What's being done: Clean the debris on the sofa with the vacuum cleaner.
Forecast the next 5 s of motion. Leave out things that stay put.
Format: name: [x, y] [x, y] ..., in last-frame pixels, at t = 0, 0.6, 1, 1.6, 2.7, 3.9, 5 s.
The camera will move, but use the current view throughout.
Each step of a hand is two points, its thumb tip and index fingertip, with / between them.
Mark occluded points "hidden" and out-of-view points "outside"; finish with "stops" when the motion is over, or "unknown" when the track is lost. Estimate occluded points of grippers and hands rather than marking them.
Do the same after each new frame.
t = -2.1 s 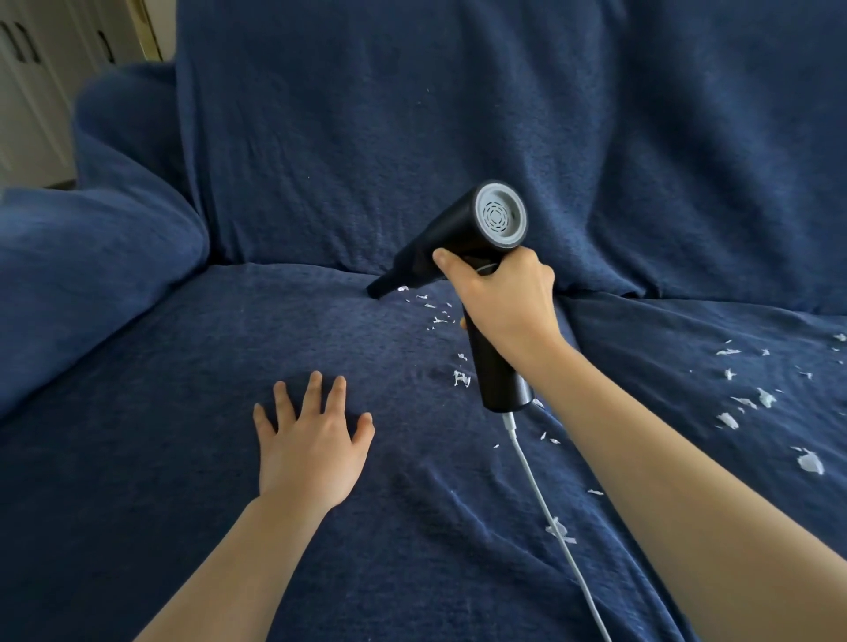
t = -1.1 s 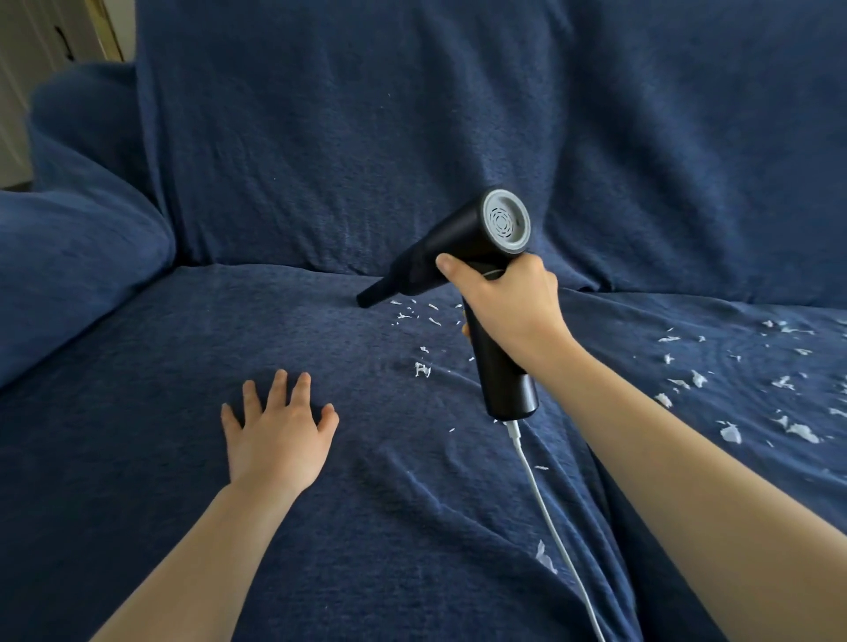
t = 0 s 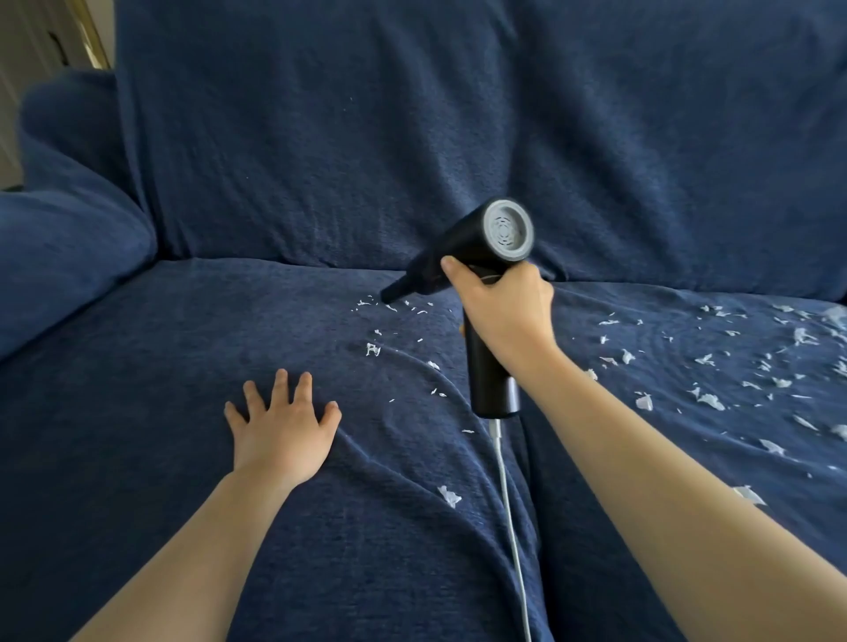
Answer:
black handheld vacuum cleaner: [468, 253] [517, 259] [577, 269] [553, 269] [554, 298] [694, 343] [626, 327]
left hand: [330, 398]/[302, 365] [331, 396]/[303, 364] [331, 394]/[303, 363] [329, 395]/[303, 364] [329, 396]/[304, 365] [332, 395]/[307, 369] [349, 392]/[319, 367]
right hand: [446, 249]/[462, 292] [499, 261]/[511, 308] [555, 271]/[568, 320] [528, 272]/[549, 319] [533, 310]/[559, 365] [663, 368]/[684, 425] [606, 356]/[632, 399]

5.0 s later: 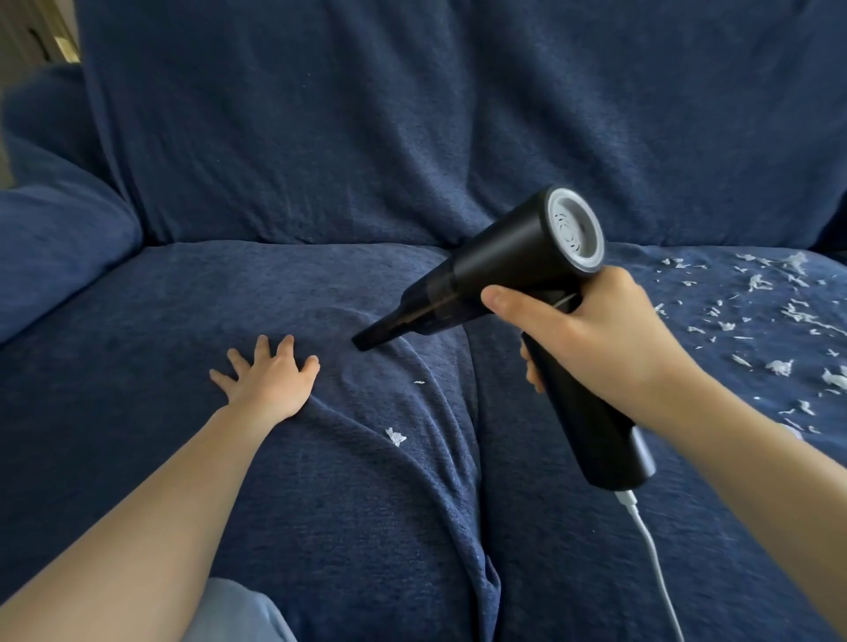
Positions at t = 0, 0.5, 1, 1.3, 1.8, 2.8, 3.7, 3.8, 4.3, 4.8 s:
black handheld vacuum cleaner: [511, 267] [628, 316] [764, 354] [773, 376] [789, 358] [837, 289] [784, 261] [780, 258] [835, 250] outside
left hand: [313, 355]/[287, 334] [335, 375]/[307, 351] [348, 393]/[322, 365] [350, 396]/[324, 370] [360, 396]/[328, 377] [561, 377]/[530, 346] [576, 366]/[539, 342] [574, 365]/[538, 341] [576, 369]/[539, 344] [586, 377]/[546, 348]
right hand: [486, 292]/[526, 333] [596, 342]/[638, 401] [738, 392]/[768, 451] [756, 423]/[774, 472] [768, 389]/[800, 450] [822, 303]/[841, 364] [762, 269]/[788, 314] [756, 266]/[785, 310] [822, 251]/[826, 295] outside

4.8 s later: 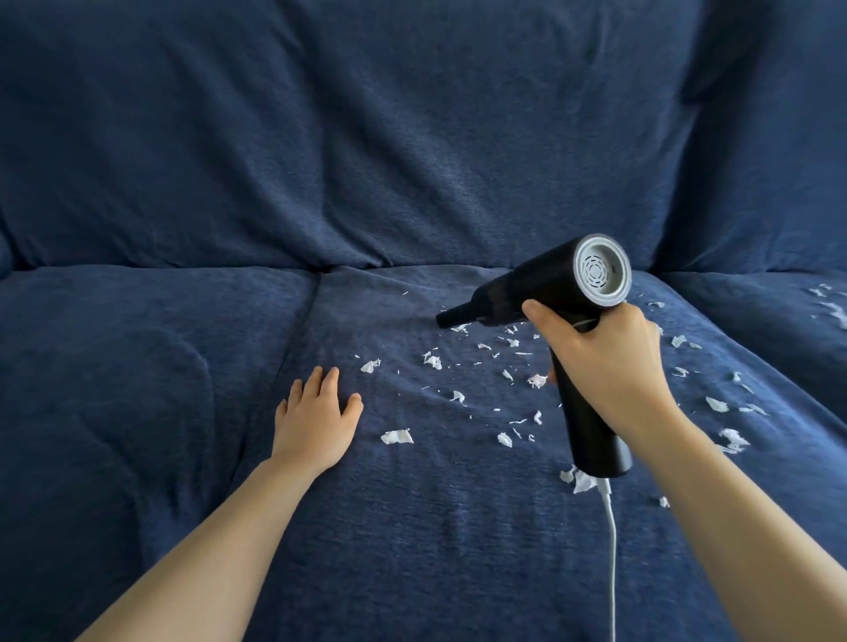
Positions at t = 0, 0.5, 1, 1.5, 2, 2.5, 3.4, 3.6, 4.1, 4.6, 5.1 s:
black handheld vacuum cleaner: [552, 290] [544, 277] [496, 255] [518, 249] [567, 251] [592, 264] [545, 286] [535, 293] [568, 311] [609, 328] [647, 338]
right hand: [531, 294]/[555, 346] [527, 281]/[546, 331] [483, 257]/[498, 294] [504, 256]/[521, 296] [552, 251]/[571, 301] [575, 269]/[590, 323] [526, 294]/[556, 342] [516, 307]/[544, 351] [549, 329]/[574, 377] [590, 348]/[614, 401] [626, 360]/[655, 415]

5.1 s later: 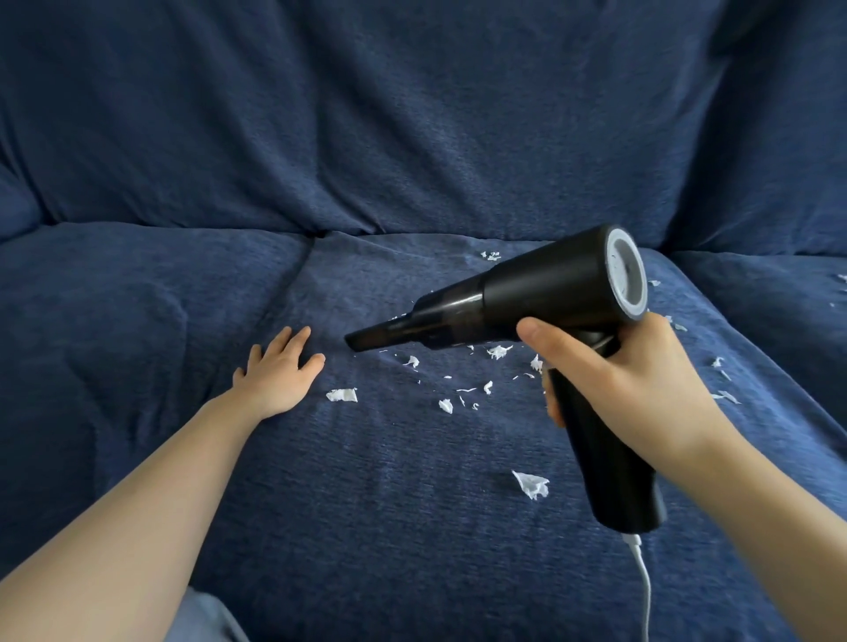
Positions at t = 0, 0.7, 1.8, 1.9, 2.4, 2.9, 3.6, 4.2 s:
black handheld vacuum cleaner: [555, 299] [560, 290] [570, 290] [584, 285] [551, 295] [589, 292] [611, 333] [736, 317]
left hand: [319, 352]/[303, 324] [328, 343]/[319, 319] [328, 344]/[319, 319] [328, 344]/[319, 320] [327, 347]/[318, 322] [327, 346]/[318, 321] [331, 348]/[319, 326] [356, 362]/[340, 336]
right hand: [525, 321]/[561, 382] [535, 310]/[564, 362] [547, 313]/[580, 372] [559, 304]/[594, 358] [521, 328]/[565, 385] [566, 322]/[608, 384] [587, 371]/[630, 423] [706, 350]/[733, 409]

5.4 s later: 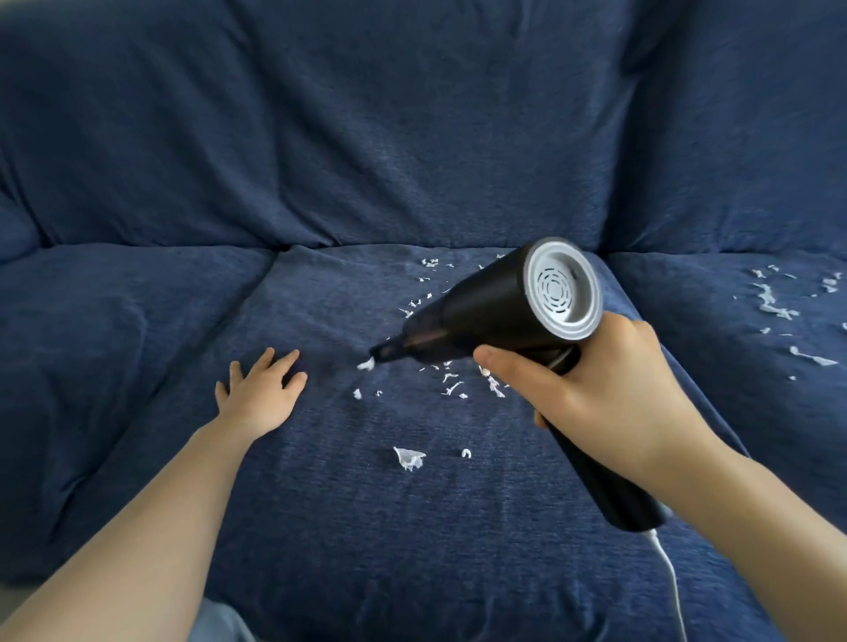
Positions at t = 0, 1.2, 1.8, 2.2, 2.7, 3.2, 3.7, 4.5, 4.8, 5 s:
black handheld vacuum cleaner: [503, 318] [593, 338] [558, 295] [608, 323] [753, 385] outside outside outside [794, 367] [712, 343]
left hand: [302, 370]/[293, 348] [334, 360]/[326, 338] [339, 354]/[330, 334] [344, 361]/[333, 338] [367, 390]/[356, 364] [374, 401]/[366, 375] [377, 396]/[368, 371] [391, 389]/[377, 363] [410, 385]/[397, 358] [411, 382]/[395, 355]
right hand: [480, 347]/[504, 372] [565, 368]/[617, 423] [543, 305]/[572, 354] [586, 353]/[618, 404] [719, 423]/[771, 507] outside outside outside [765, 399]/[804, 478] [700, 371]/[737, 423]

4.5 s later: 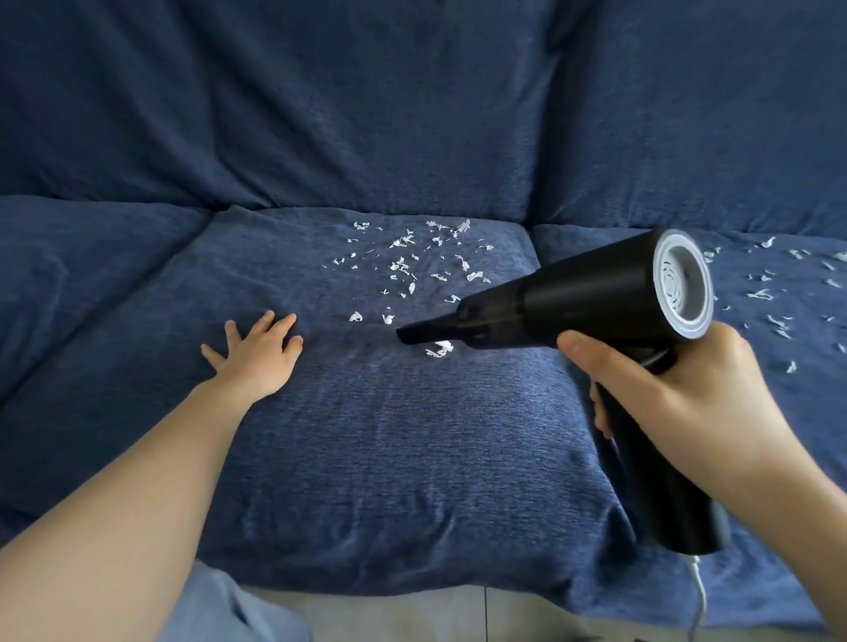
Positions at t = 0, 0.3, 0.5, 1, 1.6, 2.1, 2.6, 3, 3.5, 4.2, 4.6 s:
black handheld vacuum cleaner: [601, 306] [551, 283] [503, 268] [470, 245] [429, 240] [431, 227] [438, 208] [419, 206] [422, 183] [422, 177] [453, 176]
left hand: [298, 333]/[290, 311] [317, 330]/[309, 307] [318, 327]/[309, 304] [313, 318]/[302, 298] [311, 318]/[297, 297] [311, 311]/[298, 289] [318, 303]/[304, 282] [321, 300]/[307, 280] [326, 295]/[312, 274] stops
right hand: [569, 335]/[612, 399] [524, 306]/[558, 371] [486, 287]/[525, 334] [450, 258]/[482, 310] [412, 252]/[443, 298] [416, 238]/[442, 282] [425, 213]/[449, 259] [402, 214]/[431, 257] [409, 187]/[434, 225] [407, 179]/[429, 214] [438, 177]/[458, 215]

